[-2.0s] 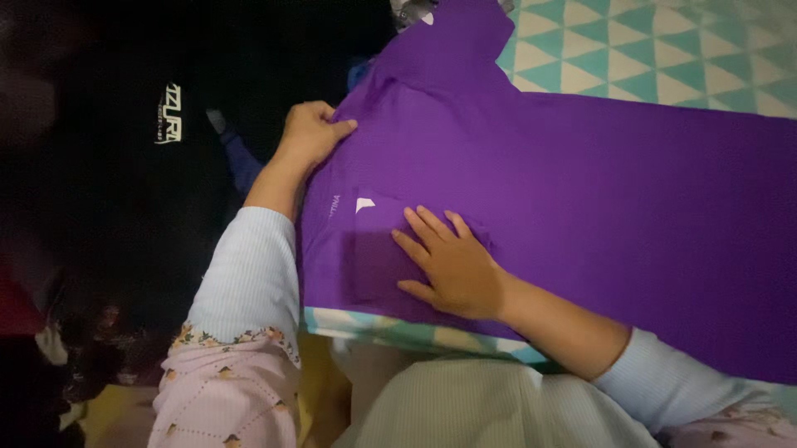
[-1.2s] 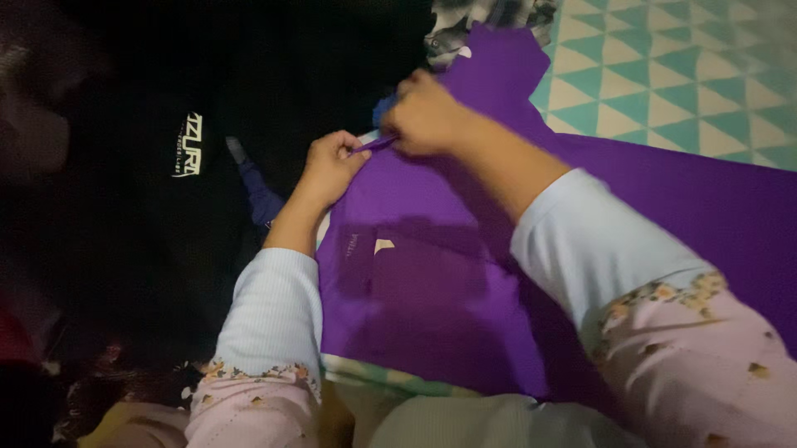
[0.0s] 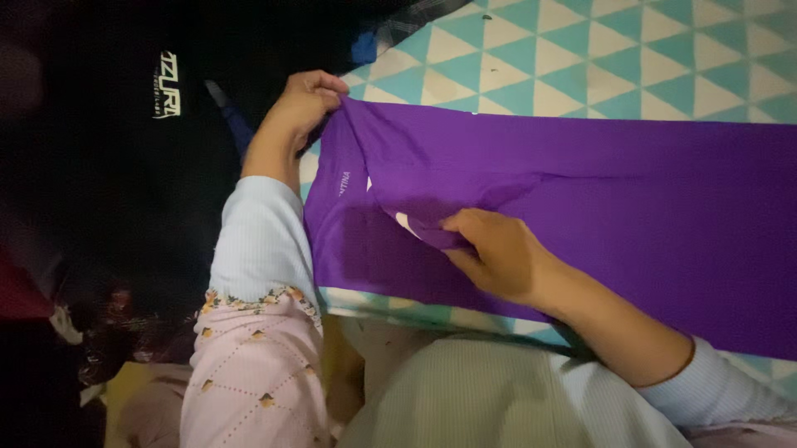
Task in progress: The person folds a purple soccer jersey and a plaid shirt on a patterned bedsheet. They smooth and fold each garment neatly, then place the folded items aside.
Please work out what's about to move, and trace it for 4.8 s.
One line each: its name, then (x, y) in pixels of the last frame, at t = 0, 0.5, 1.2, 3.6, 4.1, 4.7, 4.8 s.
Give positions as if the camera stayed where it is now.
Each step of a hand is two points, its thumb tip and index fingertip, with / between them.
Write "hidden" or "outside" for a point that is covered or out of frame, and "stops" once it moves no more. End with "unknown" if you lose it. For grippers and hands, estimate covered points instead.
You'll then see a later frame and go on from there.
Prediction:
purple soccer jersey: (560, 218) (595, 235) (532, 227) (588, 226) (582, 217) (588, 217) (587, 223)
left hand: (338, 101)/(345, 89) (373, 108)/(374, 101) (506, 179)/(506, 175) (336, 107)/(335, 93) (342, 105)/(354, 75) (348, 100)/(361, 94) (367, 116)/(384, 112)
right hand: (450, 254)/(446, 227) (590, 213)/(586, 182) outside (762, 206)/(795, 190) (464, 277)/(471, 250) (488, 272)/(466, 253) (478, 203)/(460, 190)

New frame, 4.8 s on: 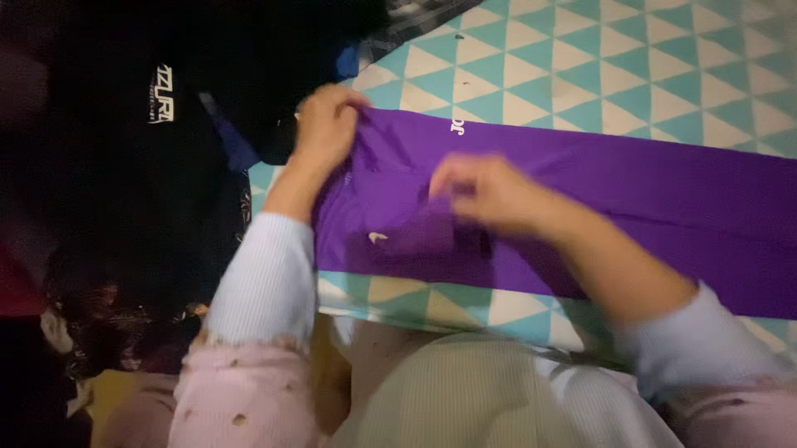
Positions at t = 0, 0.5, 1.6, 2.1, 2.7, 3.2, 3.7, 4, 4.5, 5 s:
purple soccer jersey: (560, 212) (560, 212) (575, 220) (573, 214) (565, 211) (573, 216) (561, 206) (548, 209) (553, 203) (520, 202)
left hand: (348, 113)/(365, 109) (390, 160)/(378, 149) (401, 228)/(412, 183) (477, 209)/(499, 174) (471, 218)/(497, 191) (493, 217)/(501, 198) (592, 223)/(601, 179) (592, 227)/(604, 182) (589, 228)/(598, 183) (596, 226)/(604, 183)
right hand: (456, 195)/(439, 183) (472, 176)/(499, 141) (532, 221)/(519, 197) (606, 218)/(593, 185) (768, 236)/(768, 211) outside (767, 168)/outside outside outside (760, 218)/(749, 190)

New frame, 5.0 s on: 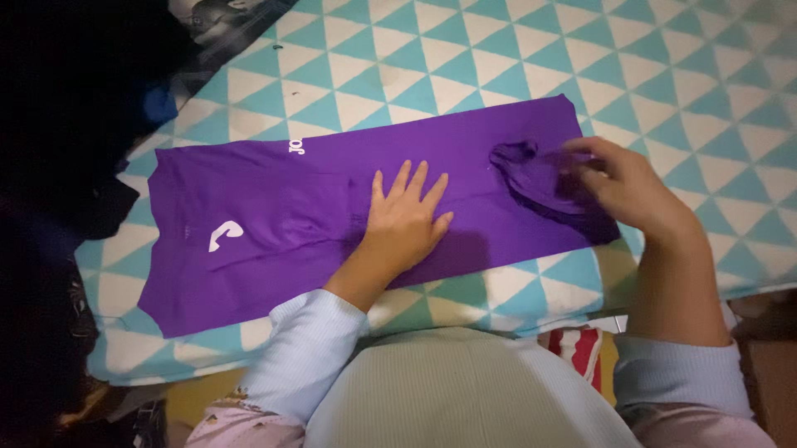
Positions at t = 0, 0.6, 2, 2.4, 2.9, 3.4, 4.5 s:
purple soccer jersey: (380, 212) (377, 208) (371, 214) (389, 214) (393, 209) (383, 207) (359, 212)
left hand: (451, 216)/(446, 174) (525, 136)/(519, 116) (529, 165)/(518, 143) (534, 205)/(511, 152) (529, 238)/(523, 185) (551, 188)/(527, 158) (516, 159)/(502, 152)
right hand: (573, 173)/(562, 149) (551, 236)/(556, 212) (496, 174)/(502, 121) (504, 231)/(515, 181) (575, 202)/(604, 171) (578, 178)/(588, 168) (481, 229)/(481, 213)

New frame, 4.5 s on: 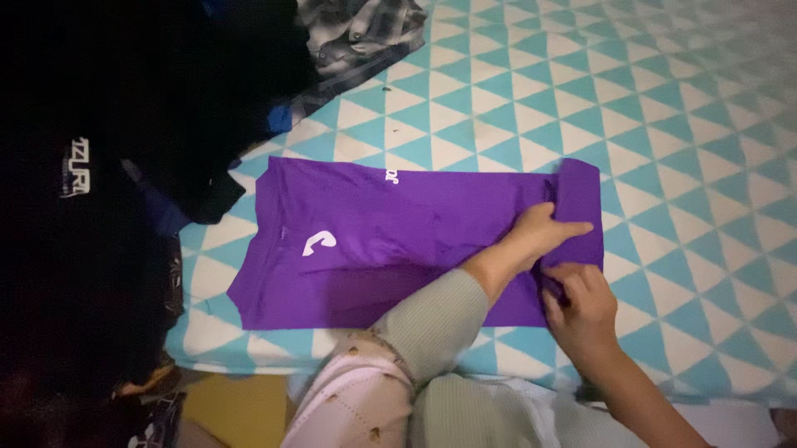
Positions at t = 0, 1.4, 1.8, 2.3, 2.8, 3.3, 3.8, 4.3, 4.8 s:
purple soccer jersey: (421, 246) (327, 274) (324, 272) (323, 268) (334, 260) (341, 258) (439, 238) (448, 248) (455, 242)
left hand: (588, 228)/(570, 217) (292, 222)/(296, 180) (278, 251)/(247, 220) (255, 239)/(228, 210) (256, 193)/(241, 170) (272, 176)/(266, 156) (269, 122)/(291, 96) (374, 166)/(366, 148) (408, 175)/(407, 175)
right hand: (546, 291)/(550, 275) (379, 373)/(380, 329) (375, 294)/(375, 242) (341, 335)/(332, 268) (321, 349)/(298, 309) (327, 333)/(297, 291) (548, 204)/(521, 194) (521, 203)/(507, 205) (514, 216)/(507, 193)

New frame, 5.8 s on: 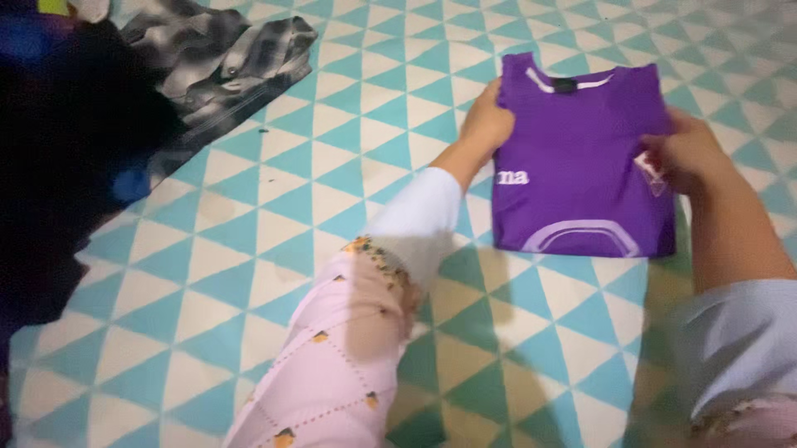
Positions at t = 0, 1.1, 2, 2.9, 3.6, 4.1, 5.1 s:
purple soccer jersey: (583, 159) (697, 138) (632, 129) stops
black and white plaid shirt: (212, 68) (212, 68) (212, 68) (209, 40) (286, 191) (444, 263) (374, 273)
left hand: (504, 114)/(502, 77) (630, 207)/(602, 170) (255, 168)/(250, 151) (66, 138)/(20, 69) outside (203, 204)/(192, 142) (272, 292)/(250, 281)
right hand: (642, 142)/(639, 115) (604, 113)/(630, 78) (480, 210)/(490, 166) (175, 141)/(160, 115) (346, 279)/(342, 256) (576, 360)/(578, 328) (502, 355)/(503, 308)

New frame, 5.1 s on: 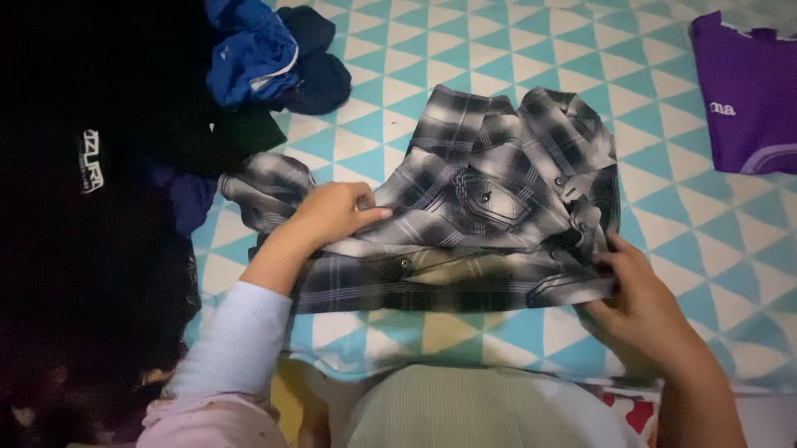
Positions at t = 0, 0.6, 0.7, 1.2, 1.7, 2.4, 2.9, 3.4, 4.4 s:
black and white plaid shirt: (467, 218) (446, 224) (444, 230) (449, 203) (435, 217) (506, 185) (565, 125) (429, 213) (443, 233)
left hand: (383, 215)/(362, 205) (271, 210)/(252, 195) (308, 176)/(289, 153) (366, 93)/(362, 90) (403, 132)/(401, 121) (519, 26)/(527, 10) (410, 2)/outside (291, 129)/(292, 118) (292, 212)/(270, 188)
right hand: (588, 303)/(596, 261) (622, 286)/(630, 244) (635, 253)/(626, 233) (636, 184)/(603, 170) (511, 140)/(490, 138) (507, 192)/(507, 185) (456, 244)/(464, 232) (521, 309)/(521, 295) (786, 325)/outside

